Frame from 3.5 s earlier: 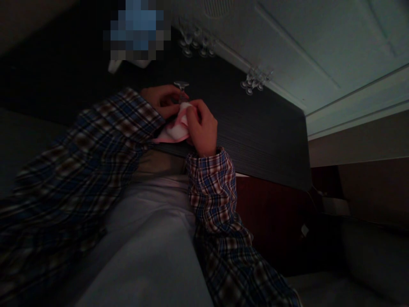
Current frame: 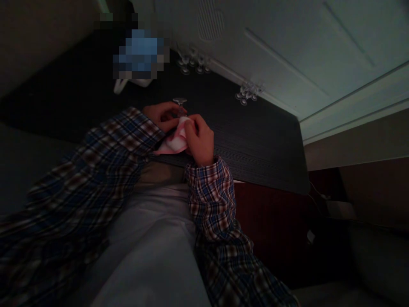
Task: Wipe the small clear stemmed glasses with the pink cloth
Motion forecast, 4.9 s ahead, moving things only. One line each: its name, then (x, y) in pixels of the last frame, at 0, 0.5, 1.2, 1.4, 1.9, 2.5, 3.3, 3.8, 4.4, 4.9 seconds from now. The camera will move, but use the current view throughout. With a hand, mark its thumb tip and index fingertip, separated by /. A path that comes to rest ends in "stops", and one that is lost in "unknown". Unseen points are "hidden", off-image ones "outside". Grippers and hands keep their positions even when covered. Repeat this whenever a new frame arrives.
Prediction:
pink and white cloth: (176, 140) (176, 139) (175, 139) (174, 138) (173, 139) (173, 142) (226, 27) outside outside outside
small clear stemmed glass: (179, 111) (179, 111) (178, 112) (179, 113) (176, 111) (177, 115) outside outside outside outside
left hand: (181, 122)/(185, 112) (182, 121)/(186, 112) (181, 122)/(185, 114) (180, 123)/(185, 115) (180, 120)/(181, 114) (180, 119)/(184, 116) outside outside outside outside
right hand: (188, 121)/(185, 123) (188, 121)/(185, 123) (190, 122)/(184, 124) (189, 121)/(182, 122) (190, 121)/(183, 123) (191, 123)/(185, 126) (245, 12)/(241, 13) outside outside unknown

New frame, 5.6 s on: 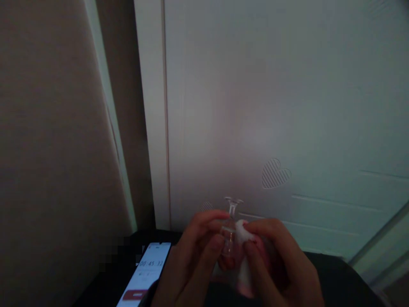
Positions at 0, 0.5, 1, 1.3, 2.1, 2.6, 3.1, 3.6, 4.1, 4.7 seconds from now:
pink and white cloth: (248, 258) (251, 262) (236, 275) (227, 272) outside outside outside outside stops
small clear stemmed glass: (229, 232) (226, 241) (217, 239) hidden hidden hidden (214, 291) (215, 290) (219, 282) (219, 282)
left hand: (224, 240)/(228, 220) (234, 264)/(231, 226) (222, 250)/(221, 239) (229, 230)/(232, 244) (218, 270)/(217, 282) (217, 271)/(215, 286) (220, 270)/(218, 287) (220, 270)/(218, 287) (222, 274)/(223, 278) (219, 269)/(222, 267)
right hand: (254, 246)/(245, 238) (255, 251)/(246, 242) (240, 254)/(234, 250) (235, 245)/(232, 245) (229, 279)/(225, 279) (227, 280)/(222, 282) (231, 277)/(226, 279) (231, 277)/(225, 281) (233, 277)/(227, 277) (232, 276)/(227, 278)

